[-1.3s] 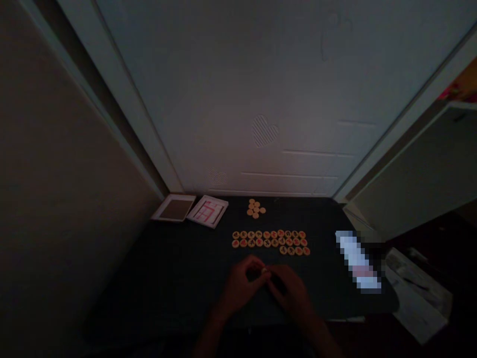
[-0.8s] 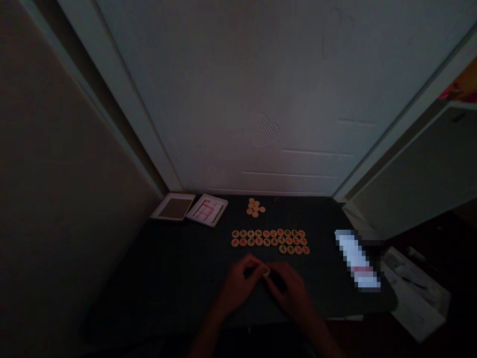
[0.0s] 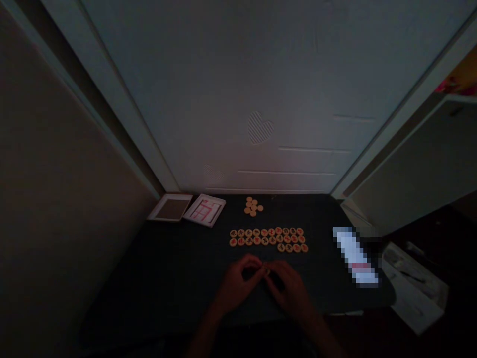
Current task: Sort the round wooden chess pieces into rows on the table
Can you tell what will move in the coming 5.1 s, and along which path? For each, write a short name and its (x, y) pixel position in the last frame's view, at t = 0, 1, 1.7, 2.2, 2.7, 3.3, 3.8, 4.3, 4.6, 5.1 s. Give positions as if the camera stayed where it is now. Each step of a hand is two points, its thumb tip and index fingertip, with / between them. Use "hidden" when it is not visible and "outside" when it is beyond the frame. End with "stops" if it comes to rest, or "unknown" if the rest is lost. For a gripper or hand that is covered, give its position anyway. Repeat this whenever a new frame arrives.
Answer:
right hand: (267, 279)/(262, 268) (269, 279)/(262, 265) (269, 276)/(263, 263) (270, 271)/(265, 263) (271, 269)/(268, 266) (271, 271)/(269, 265) (270, 271)/(268, 266) (272, 269)/(269, 266) (270, 268)/(270, 268) (274, 267)/(269, 265)

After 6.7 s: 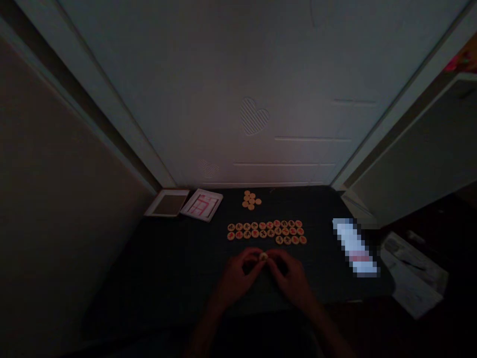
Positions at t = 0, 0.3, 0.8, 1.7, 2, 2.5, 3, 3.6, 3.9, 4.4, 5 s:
round wooden chess piece with dark character: (264, 257) (264, 256) (264, 257) (271, 243) stops
round wooden chess piece with red character: (245, 204) (245, 204) (245, 204) (245, 204) (245, 204) (245, 204) (245, 204) (239, 206) (241, 205) (262, 254) (265, 257)
left hand: (264, 263)/(264, 254) (264, 263)/(265, 253) (264, 264)/(265, 255) (270, 249)/(270, 245) (270, 248)/(272, 244) (269, 247)/(271, 244) (249, 217)/(252, 213) (241, 207)/(239, 206) (244, 209)/(243, 205) (265, 260)/(265, 252) (266, 264)/(268, 255)
right hand: (268, 261)/(265, 256) (269, 261)/(265, 255) (270, 260)/(266, 256) (284, 253)/(280, 242) (283, 252)/(279, 243) (283, 253)/(279, 243) (283, 253)/(280, 243) (285, 252)/(281, 244) (286, 252)/(283, 243) (275, 266)/(264, 257) (270, 268)/(263, 259)

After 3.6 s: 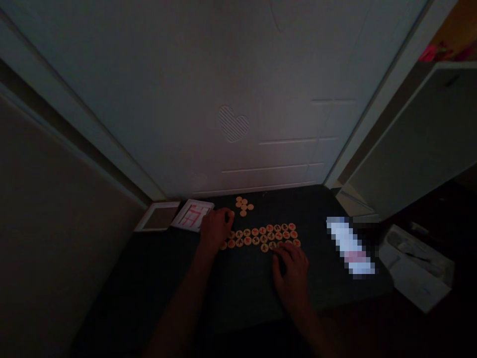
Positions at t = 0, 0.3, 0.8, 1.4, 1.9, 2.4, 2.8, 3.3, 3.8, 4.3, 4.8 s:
round wooden chess piece with red character: (231, 214) (232, 213) (254, 264) (257, 266) (257, 268) (256, 266) (255, 264) (255, 267) (254, 270) (254, 269) (257, 271)
left hand: (232, 215)/(231, 214) (235, 218)/(234, 213) (256, 269)/(257, 261) (258, 274)/(260, 264) (257, 271)/(260, 267) (254, 266)/(259, 268) (254, 267)/(257, 263) (255, 268)/(255, 267) (253, 267)/(258, 266) stops
right hand: (277, 259)/(274, 251) (278, 259)/(275, 250) (268, 275)/(255, 266) (262, 277)/(255, 269) (262, 275)/(256, 270) (260, 276)/(255, 270) stops

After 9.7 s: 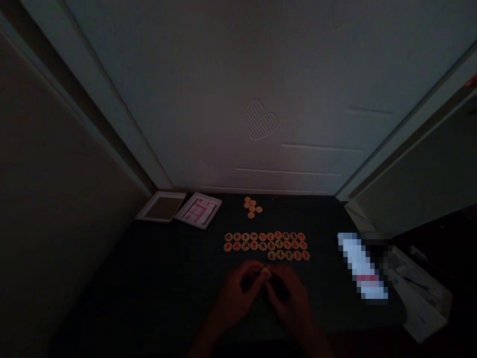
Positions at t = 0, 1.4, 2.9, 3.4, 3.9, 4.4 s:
round wooden chess piece with red character: (266, 273) (260, 265) (263, 256) stops
round wooden chess piece with dark character: (259, 209) (259, 209) (259, 210) (257, 214) (254, 215) (257, 264)
left hand: (266, 275)/(266, 271) (261, 274)/(263, 264) (243, 275)/(246, 272) (242, 278)/(246, 277) stops
right hand: (269, 284)/(265, 272) (285, 275)/(276, 264) (261, 218)/(256, 212) (265, 217)/(262, 214) (255, 218)/(252, 216) (260, 270)/(252, 260)

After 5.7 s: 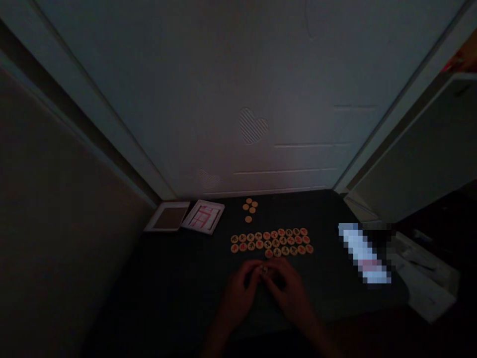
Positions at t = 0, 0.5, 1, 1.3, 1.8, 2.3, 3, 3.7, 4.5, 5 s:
right hand: (266, 277)/(263, 268) (268, 271)/(270, 271) (267, 281)/(265, 273) (267, 282)/(267, 280) (268, 279)/(268, 276) (270, 278)/(269, 275) (267, 277)/(268, 272) (267, 275)/(268, 273) (271, 273)/(269, 273) (268, 284)/(264, 280)

